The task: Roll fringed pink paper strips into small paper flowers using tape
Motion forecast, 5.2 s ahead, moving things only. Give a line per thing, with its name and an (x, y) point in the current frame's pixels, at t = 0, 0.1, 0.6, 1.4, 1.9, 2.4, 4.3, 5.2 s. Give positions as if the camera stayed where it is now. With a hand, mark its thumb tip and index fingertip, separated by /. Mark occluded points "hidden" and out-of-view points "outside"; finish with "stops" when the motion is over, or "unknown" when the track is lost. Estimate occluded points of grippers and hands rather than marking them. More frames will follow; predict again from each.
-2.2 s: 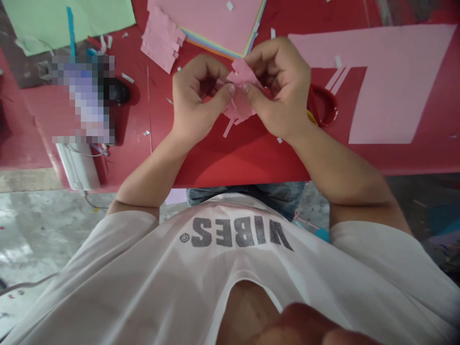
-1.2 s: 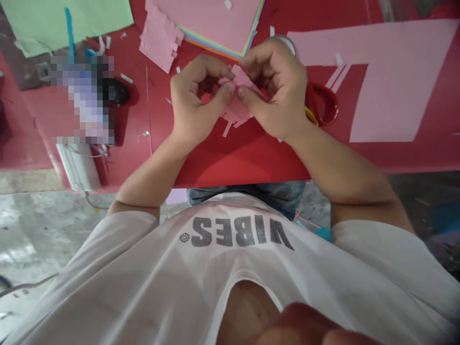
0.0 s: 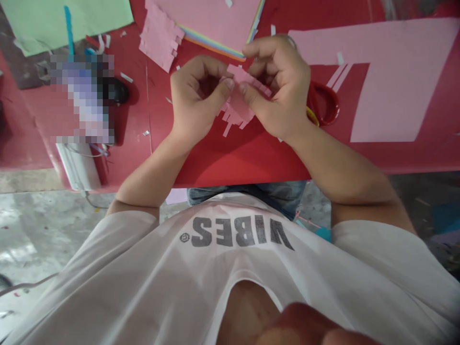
fringed pink paper piece: (240, 96) (240, 96) (241, 95) (251, 68) (248, 76) (250, 74) (241, 78) (239, 82)
left hand: (232, 81)/(229, 78) (232, 82)/(229, 78) (231, 79)/(230, 79) (229, 76)/(221, 73) (232, 94)/(227, 72) (238, 96)/(230, 73) (235, 92)/(224, 73) (231, 84)/(222, 71)
right hand: (243, 91)/(243, 57) (242, 91)/(240, 68) (244, 89)/(240, 59) (268, 57)/(279, 20) (265, 71)/(268, 23) (265, 62)/(267, 34) (246, 93)/(257, 51) (251, 85)/(259, 66)

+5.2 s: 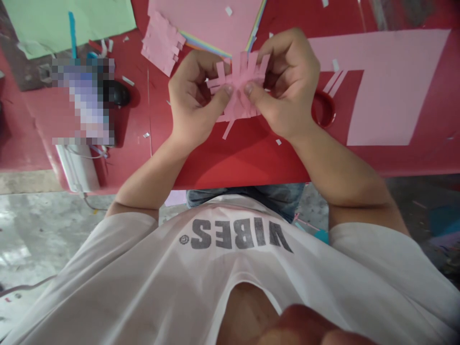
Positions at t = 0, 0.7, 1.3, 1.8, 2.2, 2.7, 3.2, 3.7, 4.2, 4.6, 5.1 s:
left hand: (231, 89)/(223, 77) (229, 87)/(223, 74) (229, 86)/(223, 75) (225, 84)/(219, 69) (224, 85)/(219, 70) (229, 92)/(220, 76) (230, 92)/(220, 76) (210, 72)/(210, 63) (200, 52)/(207, 52) (218, 79)/(215, 74) (231, 84)/(221, 74)
right hand: (250, 90)/(259, 73) (256, 81)/(258, 73) (255, 82)/(258, 79) (250, 87)/(255, 68) (252, 83)/(256, 70) (250, 86)/(256, 71) (247, 90)/(254, 76) (254, 76)/(263, 68) (252, 84)/(259, 73) stops

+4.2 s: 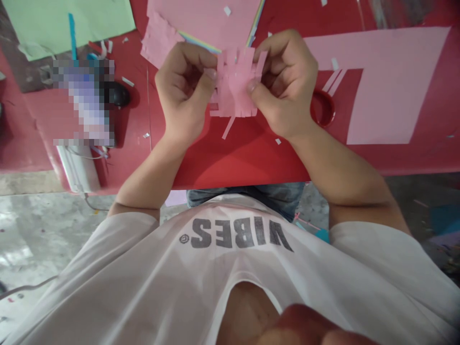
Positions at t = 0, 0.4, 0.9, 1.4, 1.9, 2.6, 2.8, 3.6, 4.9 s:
left hand: (198, 51)/(205, 51) (216, 79)/(214, 74) (230, 83)/(219, 73) (232, 84)/(220, 80) (231, 92)/(218, 50) (228, 93)/(219, 70) (232, 97)/(222, 66) (233, 92)/(222, 73) (234, 91)/(221, 79)
right hand: (250, 83)/(257, 72) (251, 85)/(255, 73) (251, 87)/(253, 75) (253, 88)/(251, 77) (249, 90)/(249, 85) (251, 87)/(252, 80) (254, 85)/(255, 78) (254, 81)/(257, 70) (256, 85)/(255, 77)

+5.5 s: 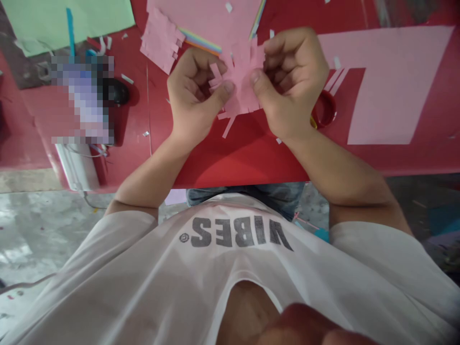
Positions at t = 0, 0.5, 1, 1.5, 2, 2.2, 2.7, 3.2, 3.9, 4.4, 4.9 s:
fringed pink paper piece: (241, 80) (240, 80) (231, 107) stops
left hand: (235, 84)/(222, 74) (233, 85)/(220, 72) (229, 85)/(224, 64) (232, 86)/(227, 76) (233, 81)/(227, 75) (232, 80)/(225, 73) (232, 82)/(225, 73) (232, 82)/(225, 74) (232, 83)/(225, 68) (234, 84)/(226, 72) (235, 84)/(223, 74)
right hand: (259, 76)/(267, 54) (261, 74)/(267, 56) (236, 101)/(241, 72) (237, 99)/(235, 83) (241, 95)/(237, 80) (241, 95)/(237, 79) (241, 94)/(240, 72) (242, 92)/(241, 74) (240, 92)/(239, 85) (238, 91)/(238, 83) (236, 94)/(239, 75)

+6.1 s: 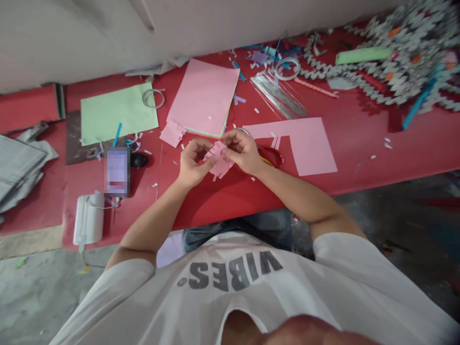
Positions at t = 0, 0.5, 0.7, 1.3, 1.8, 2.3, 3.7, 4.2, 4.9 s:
fringed pink paper piece: (219, 160) (222, 162) (222, 161) (221, 161) (221, 160) (220, 159) (215, 156) (210, 164) (225, 185)
left hand: (220, 160)/(211, 148) (220, 158)/(214, 153) (217, 154)/(213, 153) (215, 154)/(214, 153) (216, 155)/(214, 152) (215, 153)/(214, 150) (208, 142)/(206, 148) (209, 152)/(208, 142) (229, 181)/(229, 142)
right hand: (222, 151)/(223, 139) (222, 152)/(222, 142) (222, 152)/(222, 142) (221, 152)/(222, 143) (220, 152)/(221, 144) (220, 152)/(221, 143) (278, 96)/(280, 93) (232, 153)/(239, 149) (233, 146)/(239, 149)

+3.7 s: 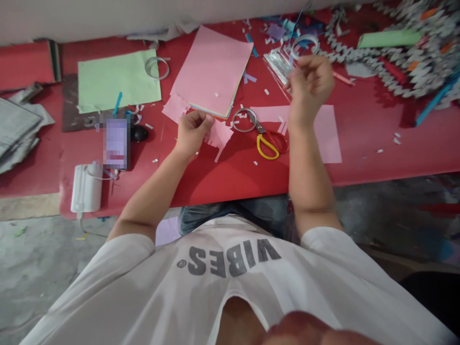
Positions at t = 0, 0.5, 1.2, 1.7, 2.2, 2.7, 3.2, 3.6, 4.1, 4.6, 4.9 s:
fringed pink paper piece: (218, 134) (212, 141) (226, 163) (229, 161) (229, 153) (226, 153) (227, 151) (215, 147) (226, 156) (224, 161) (225, 164)
thin roll of white tape: (244, 120) (242, 120) (247, 108) (245, 111) (241, 116) (237, 122) (229, 119) (237, 114) (238, 120) stops
left hand: (213, 116)/(210, 125) (213, 126)/(212, 118) (231, 159)/(234, 118) (235, 157)/(228, 112) (230, 146)/(232, 125) (230, 143)/(230, 131) (225, 132)/(225, 132) (215, 124)/(218, 119) (230, 141)/(231, 118) (232, 152)/(235, 126) (232, 153)/(237, 122)
right hand: (293, 69)/(295, 67) (236, 134)/(244, 131) (238, 123)/(244, 128) (237, 126)/(242, 129) (233, 128)/(241, 131) (230, 134)/(238, 135) (228, 133)/(235, 135) (229, 128)/(236, 130) (237, 131)/(239, 130) (237, 128)/(236, 133) (238, 128)/(241, 137)

